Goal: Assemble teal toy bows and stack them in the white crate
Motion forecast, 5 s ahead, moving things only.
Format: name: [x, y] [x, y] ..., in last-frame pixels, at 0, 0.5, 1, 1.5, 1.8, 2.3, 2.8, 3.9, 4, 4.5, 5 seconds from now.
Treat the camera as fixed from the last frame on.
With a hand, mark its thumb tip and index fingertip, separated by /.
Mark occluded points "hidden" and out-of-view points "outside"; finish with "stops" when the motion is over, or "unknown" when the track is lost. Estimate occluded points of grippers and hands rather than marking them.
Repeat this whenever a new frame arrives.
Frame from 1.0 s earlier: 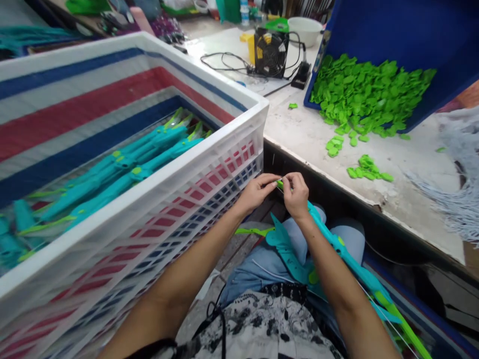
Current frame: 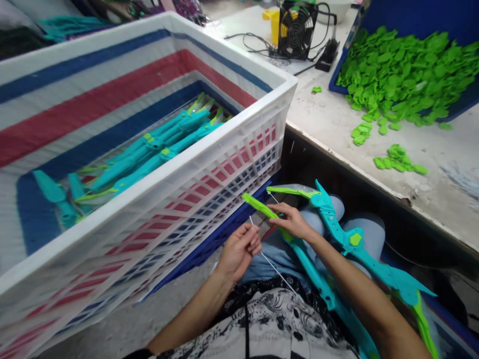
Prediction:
teal toy bow: [323, 289] [321, 297] [320, 295] [321, 296] [321, 297] [300, 293] [254, 232] [332, 289] [341, 282] [362, 256] [367, 267]
white bowstring: [278, 272] [278, 274] [277, 271] [277, 271] [276, 270] [271, 265] [259, 237] [294, 252] [309, 258] [317, 268] [325, 271]
left hand: [260, 228]/[257, 234] [257, 203]/[263, 206] [258, 201]/[262, 205] [261, 204]/[264, 208] [259, 202]/[262, 207] [260, 201]/[264, 205] [262, 201]/[265, 196] [272, 191]/[276, 192] [274, 177]/[279, 183] [267, 171]/[263, 173] [274, 172]/[267, 176]
right hand: [268, 222]/[264, 208] [277, 226]/[272, 211] [277, 225]/[272, 210] [277, 224]/[273, 210] [277, 224]/[272, 210] [276, 225]/[272, 213] [272, 207]/[269, 193] [307, 142]/[303, 148] [287, 157]/[284, 162] [271, 176]/[267, 179] [274, 174]/[265, 169]

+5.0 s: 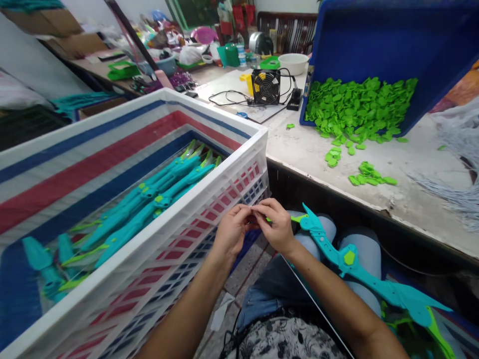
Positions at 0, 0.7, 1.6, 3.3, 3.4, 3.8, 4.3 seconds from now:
teal toy bow: [348, 259] [348, 259] [347, 258] [74, 161] [92, 193] [136, 213] [139, 213]
teal toy bow: [318, 297] [332, 321] [343, 320] [65, 143] [75, 180] [134, 205] [133, 206]
white bowstring: hidden hidden [325, 284] outside [15, 161] [94, 199] [100, 201]
white bowstring: [314, 302] [300, 306] [312, 338] outside [6, 165] [90, 203] [96, 205]
left hand: [256, 208]/[251, 212] [263, 223]/[265, 226] [314, 298]/[325, 296] [68, 176]/[71, 148] [77, 201]/[80, 187] [127, 221]/[131, 212] [128, 214]/[136, 211]
right hand: [256, 210]/[248, 206] [265, 220]/[261, 225] [340, 270]/[340, 252] unknown

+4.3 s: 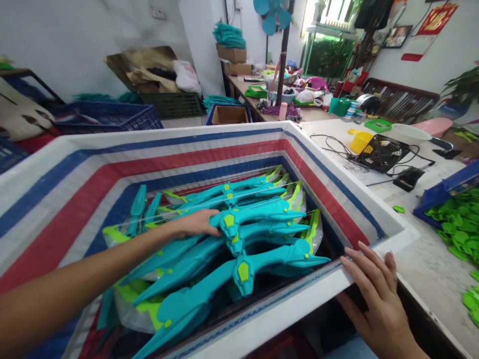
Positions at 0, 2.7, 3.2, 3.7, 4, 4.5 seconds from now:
right hand: [343, 284]/[340, 260] outside unknown

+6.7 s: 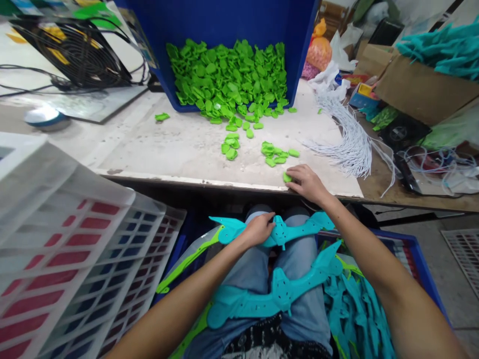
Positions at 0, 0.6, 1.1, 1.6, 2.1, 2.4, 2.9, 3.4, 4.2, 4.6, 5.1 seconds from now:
teal toy bow: [279, 232] [280, 233] [282, 235] [279, 234] [279, 234] [283, 227] [285, 230] [284, 229] [285, 230] [285, 229] [287, 226]
green plastic cap: [287, 177] [283, 229] [283, 234] [281, 236] [283, 233] hidden hidden hidden hidden hidden hidden
green plastic cap: hidden hidden hidden hidden [268, 158] [288, 175] [278, 174] [286, 171] [285, 232] [285, 233] hidden
left hand: [273, 223]/[276, 213] [278, 222]/[283, 216] [284, 227]/[284, 219] [284, 229]/[283, 222] [274, 245]/[283, 228] [281, 236]/[282, 225] [286, 227]/[279, 227] [284, 227]/[282, 222] [282, 223]/[285, 220] [287, 232]/[283, 219] [285, 234]/[282, 223]
right hand: [286, 180]/[283, 174] [282, 240]/[277, 229] [281, 237]/[282, 222] [280, 241]/[277, 216] [269, 160]/[269, 161] [291, 170]/[290, 176] [276, 178]/[278, 168] [290, 163]/[288, 168] [287, 241]/[282, 233] [286, 236]/[289, 222] [283, 238]/[288, 220]

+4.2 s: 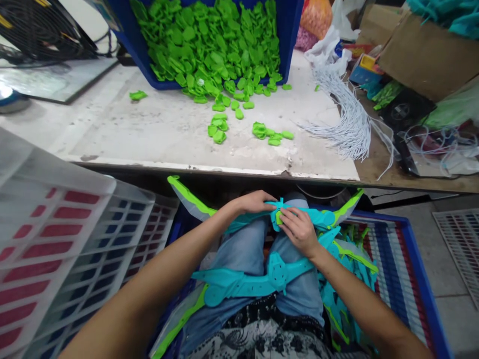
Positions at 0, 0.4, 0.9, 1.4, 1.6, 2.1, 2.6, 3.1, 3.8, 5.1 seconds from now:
teal toy bow: [277, 273] [277, 273] [277, 273] [277, 273] [276, 273] [279, 259] [279, 258] [278, 262] [278, 261] [276, 259]
green plastic cap: hidden hidden hidden hidden [274, 142] [293, 154] [285, 243] [280, 261] [280, 263] hidden
left hand: [276, 209]/[279, 206] [282, 217]/[277, 205] [280, 220]/[277, 209] [268, 240]/[278, 228] [269, 292]/[269, 260] [271, 271]/[273, 235] [282, 258]/[279, 253] [281, 259]/[278, 255] [287, 260]/[275, 254] [280, 269]/[275, 258]
right hand: [281, 226]/[276, 218] [280, 221]/[283, 207] [277, 223]/[283, 206] [277, 149]/[275, 145] [274, 144]/[275, 143] [293, 154]/[293, 152] [289, 245]/[284, 234] [283, 267]/[277, 252] [281, 266]/[280, 241] [290, 173]/[284, 168]

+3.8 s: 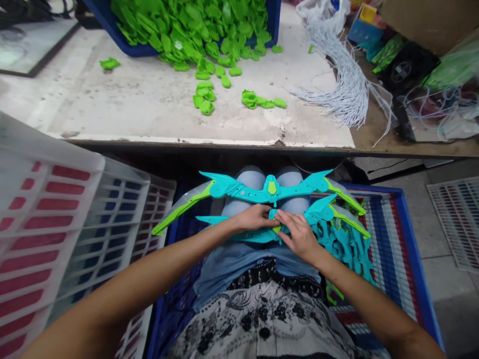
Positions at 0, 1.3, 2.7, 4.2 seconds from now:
teal toy bow: [275, 226] [272, 225] [271, 237] [263, 224]
green plastic cap: [276, 228] hidden hidden [262, 224]
green plastic cap: hidden [284, 138] [271, 235] hidden
left hand: [283, 225]/[272, 222] [277, 233]/[272, 225] [270, 224]/[273, 222] [247, 235]/[272, 229]
right hand: [278, 231]/[275, 208] [283, 142]/[277, 138] [272, 242]/[269, 233] [378, 142]/[381, 140]

